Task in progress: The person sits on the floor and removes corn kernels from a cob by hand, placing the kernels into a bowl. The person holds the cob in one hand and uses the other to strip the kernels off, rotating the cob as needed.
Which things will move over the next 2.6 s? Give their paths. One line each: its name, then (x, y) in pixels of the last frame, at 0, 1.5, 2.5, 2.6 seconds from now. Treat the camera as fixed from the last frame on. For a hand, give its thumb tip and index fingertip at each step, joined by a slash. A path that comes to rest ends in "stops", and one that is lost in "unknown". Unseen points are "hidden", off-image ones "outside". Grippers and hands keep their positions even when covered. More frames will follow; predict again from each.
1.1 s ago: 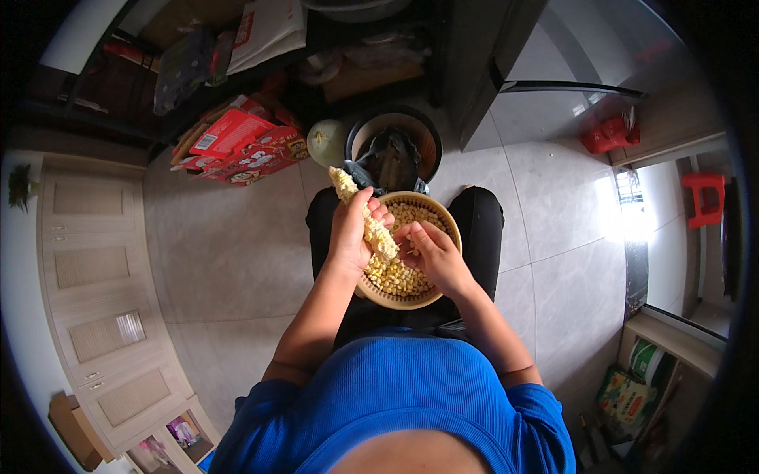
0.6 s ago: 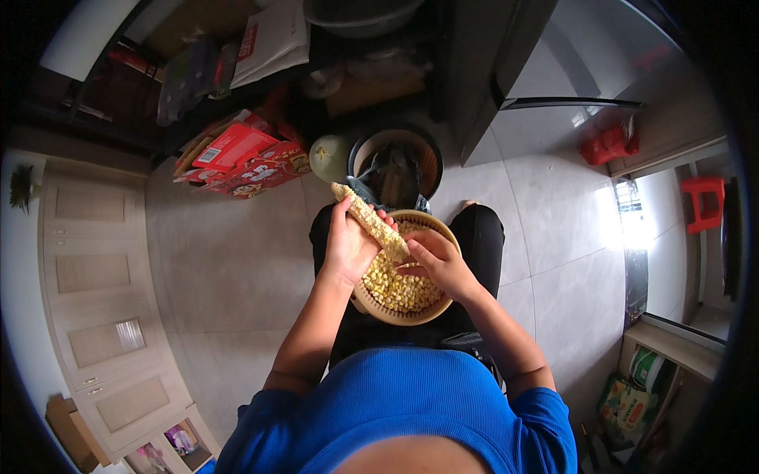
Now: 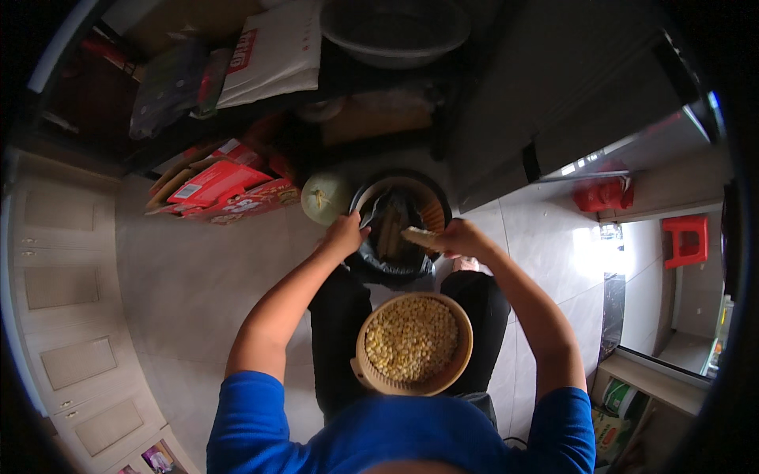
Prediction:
tan colander bowl of corn kernels: (414, 344) (414, 344) (495, 265) (492, 264)
left hand: (368, 233)/(356, 223) (381, 254)/(380, 251) (299, 274)/(298, 264) (295, 268)/(296, 258)
right hand: (433, 241)/(439, 245) (419, 267)/(417, 247) (533, 279)/(530, 286) (530, 277)/(527, 284)

